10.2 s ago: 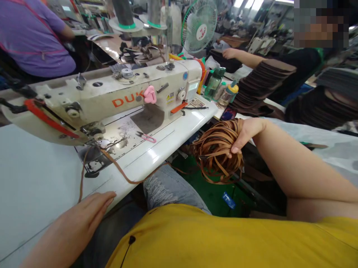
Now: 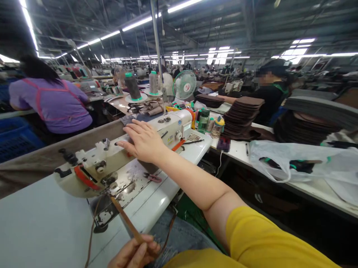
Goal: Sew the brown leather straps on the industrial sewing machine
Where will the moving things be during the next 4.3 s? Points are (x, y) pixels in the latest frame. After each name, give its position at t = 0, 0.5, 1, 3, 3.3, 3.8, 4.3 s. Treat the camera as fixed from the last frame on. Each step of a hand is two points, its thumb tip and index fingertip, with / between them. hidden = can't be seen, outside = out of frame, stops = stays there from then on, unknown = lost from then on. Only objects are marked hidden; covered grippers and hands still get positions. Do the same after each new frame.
long brown leather strap: hidden hidden (126, 219) (126, 219) (144, 227) (132, 231) (133, 229)
right hand: (117, 143)/(124, 132) (116, 141)/(131, 134) (156, 150)/(155, 151) (140, 190)/(132, 188) (120, 213)/(110, 208) (116, 219)/(108, 215) (117, 219)/(110, 214)

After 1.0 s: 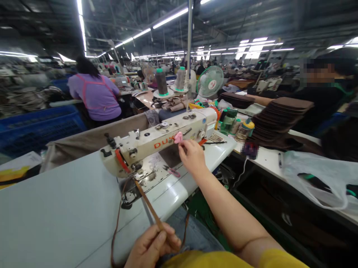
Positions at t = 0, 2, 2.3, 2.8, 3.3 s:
long brown leather strap: (149, 205) (149, 205) (164, 217) (152, 217) (153, 215)
left hand: (164, 231)/(171, 233) (170, 231)/(175, 233) (170, 228)/(178, 229) (159, 233)/(168, 229) (163, 230)/(171, 224)
right hand: (179, 146)/(178, 146) (161, 181)/(154, 178) (143, 198)/(134, 192) (139, 202)/(133, 198) (140, 203)/(134, 197)

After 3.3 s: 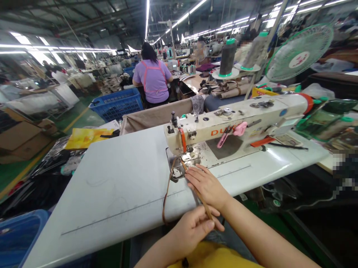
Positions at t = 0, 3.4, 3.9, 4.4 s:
right hand: (188, 184)/(183, 176) (189, 185)/(188, 179) (191, 185)/(191, 183) (191, 184)/(189, 180)

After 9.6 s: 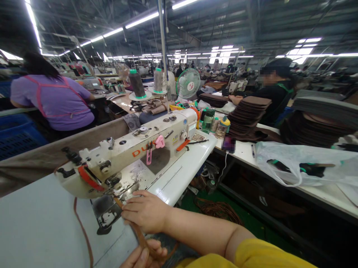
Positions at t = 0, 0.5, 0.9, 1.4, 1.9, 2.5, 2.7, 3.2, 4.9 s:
long brown leather strap: (138, 232) (138, 231) (139, 235) (136, 233) (131, 228) (125, 224) (125, 222) (122, 237) (133, 229)
right hand: (123, 223)/(124, 216) (124, 222)/(123, 215) (123, 222)/(122, 214) (122, 218)/(113, 214) (126, 216)/(113, 216) (134, 206)/(130, 209) (131, 228)/(139, 231) (129, 231)/(140, 233) (162, 267)/outside

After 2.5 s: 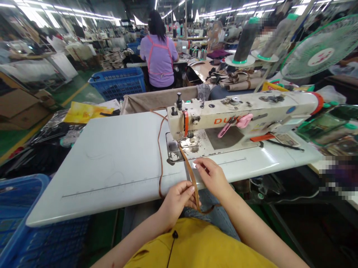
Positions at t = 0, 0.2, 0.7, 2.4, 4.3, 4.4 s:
long brown leather strap: (190, 171) (190, 170) (185, 177) (189, 177) (188, 174) (188, 174)
left hand: (198, 186)/(197, 192) (197, 185)/(195, 197) (140, 174)/(144, 185) unknown
right hand: (198, 164)/(194, 164) (193, 176)/(196, 182) (193, 177)/(195, 184) (203, 218)/(211, 226) (192, 231)/(191, 228) (190, 230)/(191, 228)

